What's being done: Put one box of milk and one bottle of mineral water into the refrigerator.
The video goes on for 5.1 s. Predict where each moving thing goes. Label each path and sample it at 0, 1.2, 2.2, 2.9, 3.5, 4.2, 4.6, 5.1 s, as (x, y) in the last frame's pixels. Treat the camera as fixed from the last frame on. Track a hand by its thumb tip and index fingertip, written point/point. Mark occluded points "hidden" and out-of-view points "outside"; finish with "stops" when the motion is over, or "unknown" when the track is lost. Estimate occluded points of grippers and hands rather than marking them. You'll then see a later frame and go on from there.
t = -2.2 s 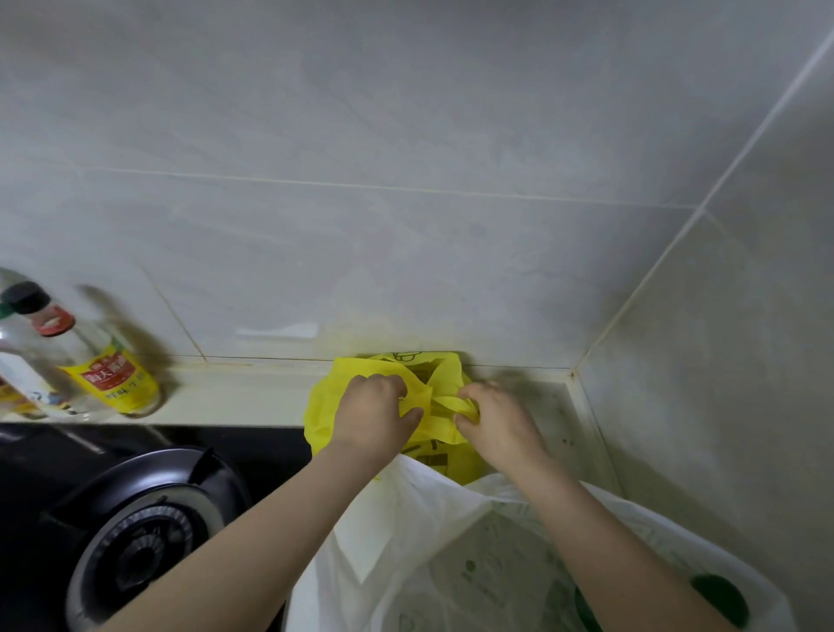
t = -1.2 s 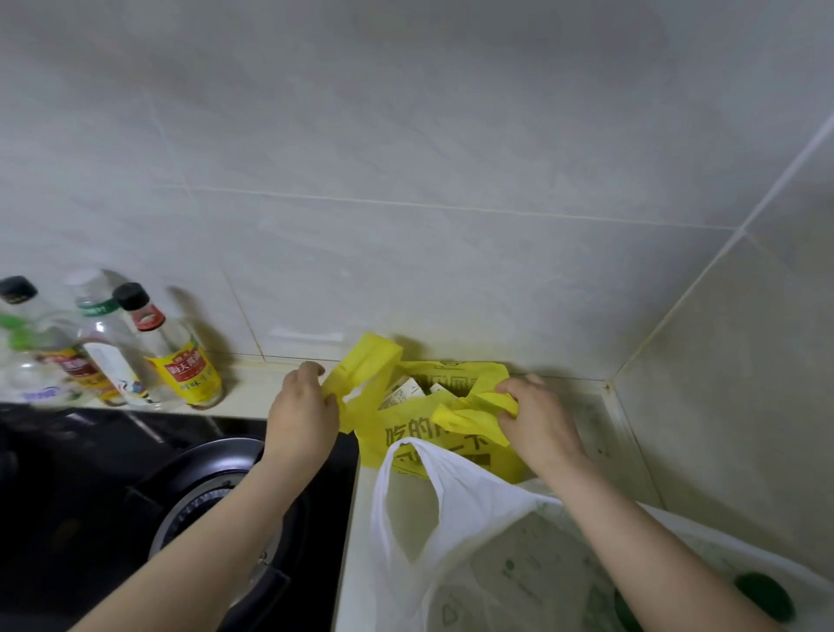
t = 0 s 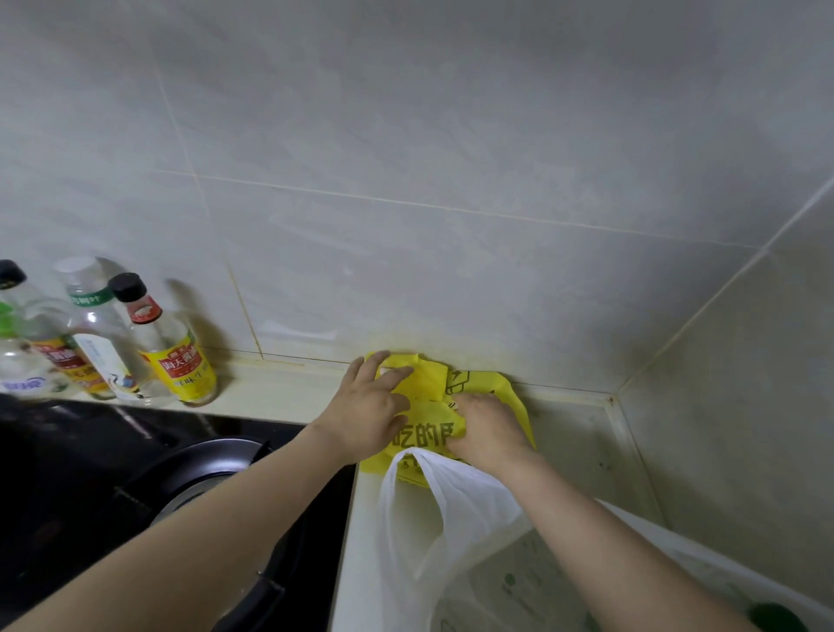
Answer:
yellow plastic bag: (439, 417) (441, 426) (434, 427) (455, 430) stops
white and green milk carton: (412, 403) (412, 403) (412, 403) (412, 399) (414, 395) (462, 400) outside outside
left hand: (394, 427)/(388, 429) (400, 395)/(389, 383) (387, 472)/(358, 397) (414, 415)/(398, 390) (418, 408)/(395, 395) (443, 392)/(428, 370) (547, 485)/(528, 453) (622, 625)/(622, 584)
right hand: (453, 437)/(454, 416) (464, 434)/(463, 404) (465, 453)/(480, 376) (468, 416)/(474, 379) (480, 415)/(489, 377) (553, 426)/(572, 390) (668, 552)/(682, 515) outside

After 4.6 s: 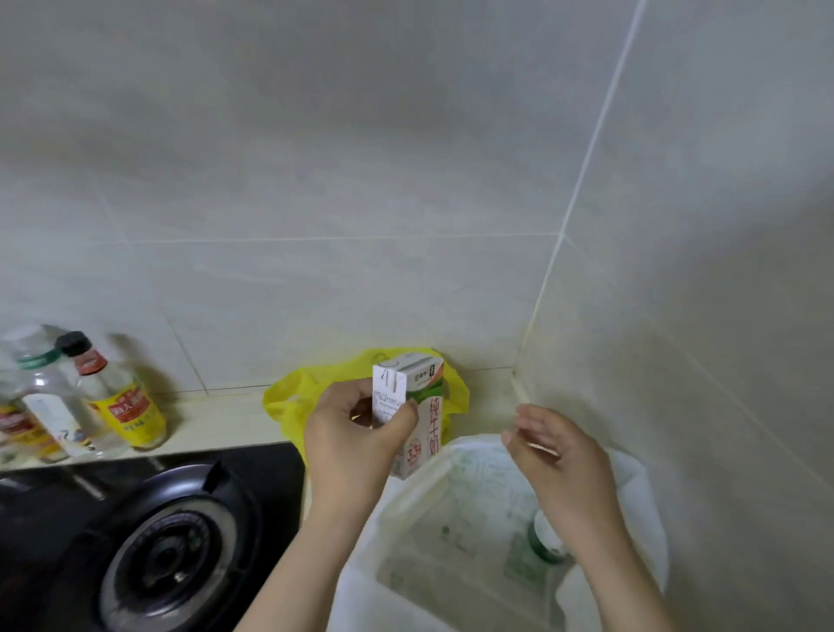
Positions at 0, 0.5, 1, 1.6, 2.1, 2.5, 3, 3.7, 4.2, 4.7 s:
white and green milk carton: (408, 413) (490, 497) (528, 539) outside hidden hidden hidden hidden hidden hidden
green-capped water bottle: (550, 532) (550, 532) (576, 524) (510, 535) hidden hidden hidden hidden hidden hidden
left hand: (406, 403)/(391, 385) (458, 476)/(452, 448) (471, 508)/(473, 476) (317, 533)/(295, 502) unknown
right hand: (504, 439)/(511, 413) (586, 510)/(609, 502) (571, 493)/(590, 498) (496, 454)/(529, 442) unknown

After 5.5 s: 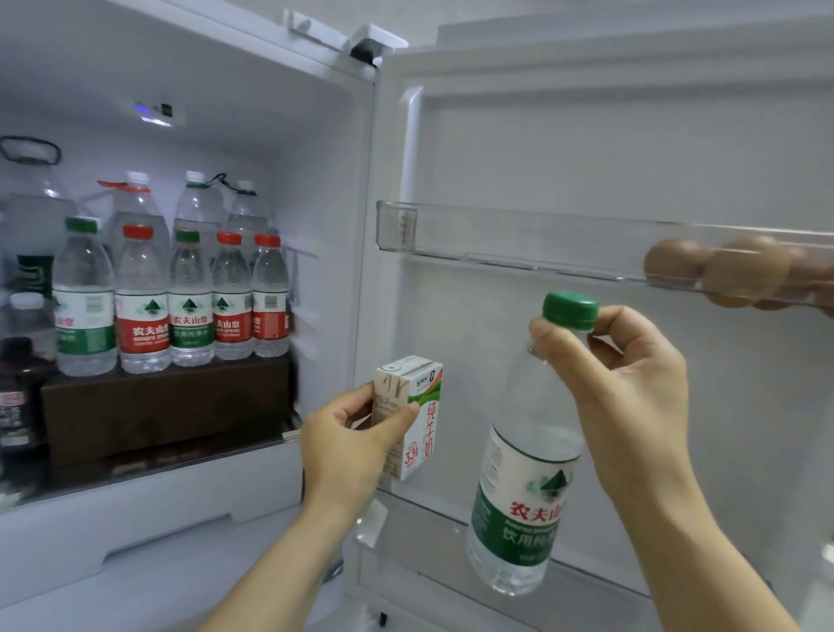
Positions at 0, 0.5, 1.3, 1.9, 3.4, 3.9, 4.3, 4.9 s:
white and green milk carton: (408, 417) (411, 446) (409, 484) (409, 493) hidden hidden hidden hidden
green-capped water bottle: (532, 450) (522, 442) (527, 437) (527, 442) (32, 433) (22, 420) (16, 402) (13, 399)
left hand: (415, 410)/(405, 379) (421, 444)/(414, 416) (425, 454)/(416, 425) (429, 468)/(410, 434) (75, 478)/(56, 429) (54, 448)/(23, 415) (48, 427)/(17, 404) (46, 416)/(15, 402)
right hand: (534, 328)/(548, 323) (525, 326)/(538, 323) (531, 323)/(543, 323) (529, 325)/(542, 326) (21, 339)/(33, 332) (145, 430)/(145, 421) (145, 466)/(153, 460) (150, 463)/(153, 458)

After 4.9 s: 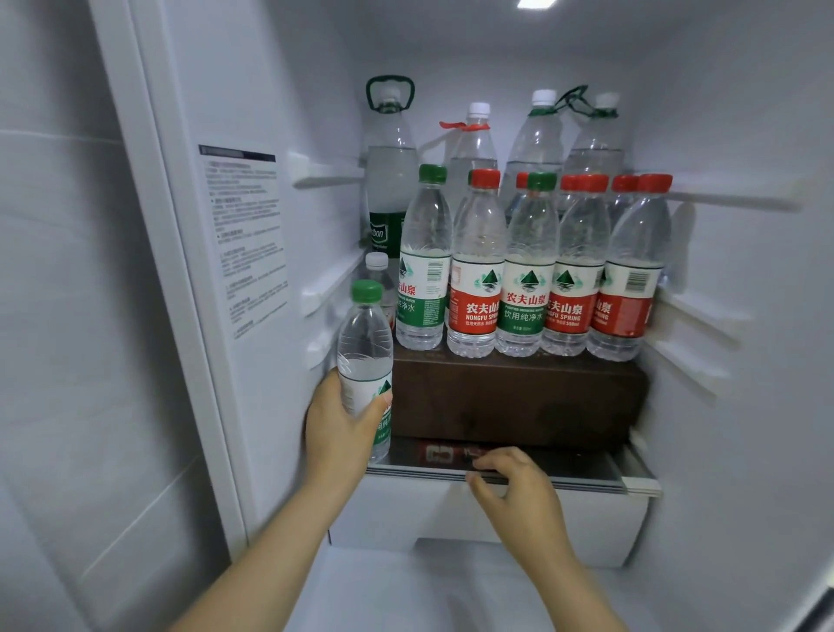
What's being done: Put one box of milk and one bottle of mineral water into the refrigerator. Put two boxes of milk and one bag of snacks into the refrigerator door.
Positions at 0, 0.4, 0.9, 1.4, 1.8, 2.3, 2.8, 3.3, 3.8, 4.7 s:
left hand: (389, 397)/(366, 373) (382, 438)/(358, 403) (395, 441)/(388, 404) (396, 440)/(389, 406) (450, 459)/(450, 413) outside unknown
right hand: (470, 471)/(471, 463) (468, 471)/(472, 460) (468, 474)/(471, 460) (469, 467)/(474, 451) (519, 453)/(532, 418) outside unknown

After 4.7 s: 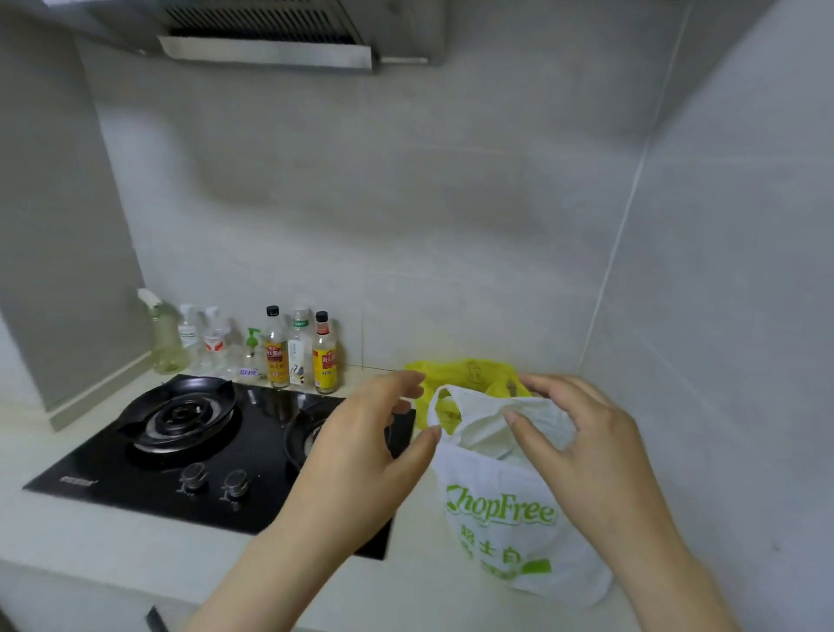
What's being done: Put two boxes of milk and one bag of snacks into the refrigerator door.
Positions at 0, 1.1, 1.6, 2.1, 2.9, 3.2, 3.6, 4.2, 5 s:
white and green milk carton: hidden (460, 386) (460, 386) (460, 386) (460, 386) (460, 386) (460, 386) (463, 389) (457, 367)
gold foil snack packet: hidden hidden hidden hidden hidden (492, 394) (492, 394) (494, 389) (486, 361)
left hand: (441, 426)/(431, 370) (445, 368)/(445, 345) (460, 363)/(457, 356) (467, 380)/(461, 392) (462, 405)/(452, 419) (459, 416)/(451, 420) (464, 413)/(445, 402) (464, 401)/(448, 393) (462, 389)/(447, 382)
right hand: (505, 415)/(512, 385) (491, 382)/(494, 368) (494, 373)/(495, 367) (479, 382)/(479, 380) (473, 404)/(471, 405) (488, 408)/(499, 422) (503, 404)/(509, 403) (499, 395)/(503, 389) (501, 365)/(499, 367)

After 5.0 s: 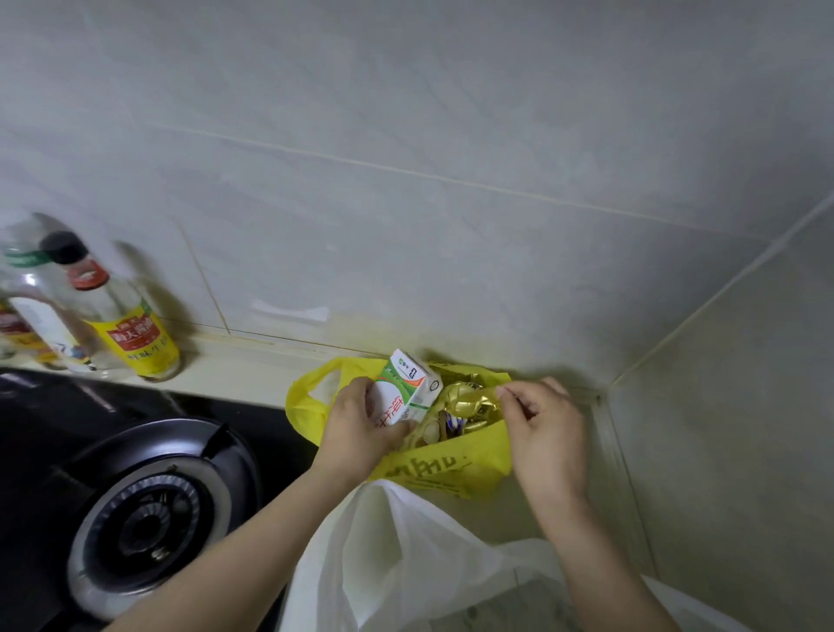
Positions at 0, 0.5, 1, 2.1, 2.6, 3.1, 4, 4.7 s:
white and green milk carton: (403, 392) (331, 351) hidden hidden hidden hidden hidden hidden
gold foil snack packet: (469, 401) (503, 391) hidden hidden hidden hidden hidden hidden
left hand: (411, 423)/(381, 406) (384, 391)/(329, 337) unknown
right hand: (502, 390)/(497, 395) (555, 336)/(549, 362) unknown

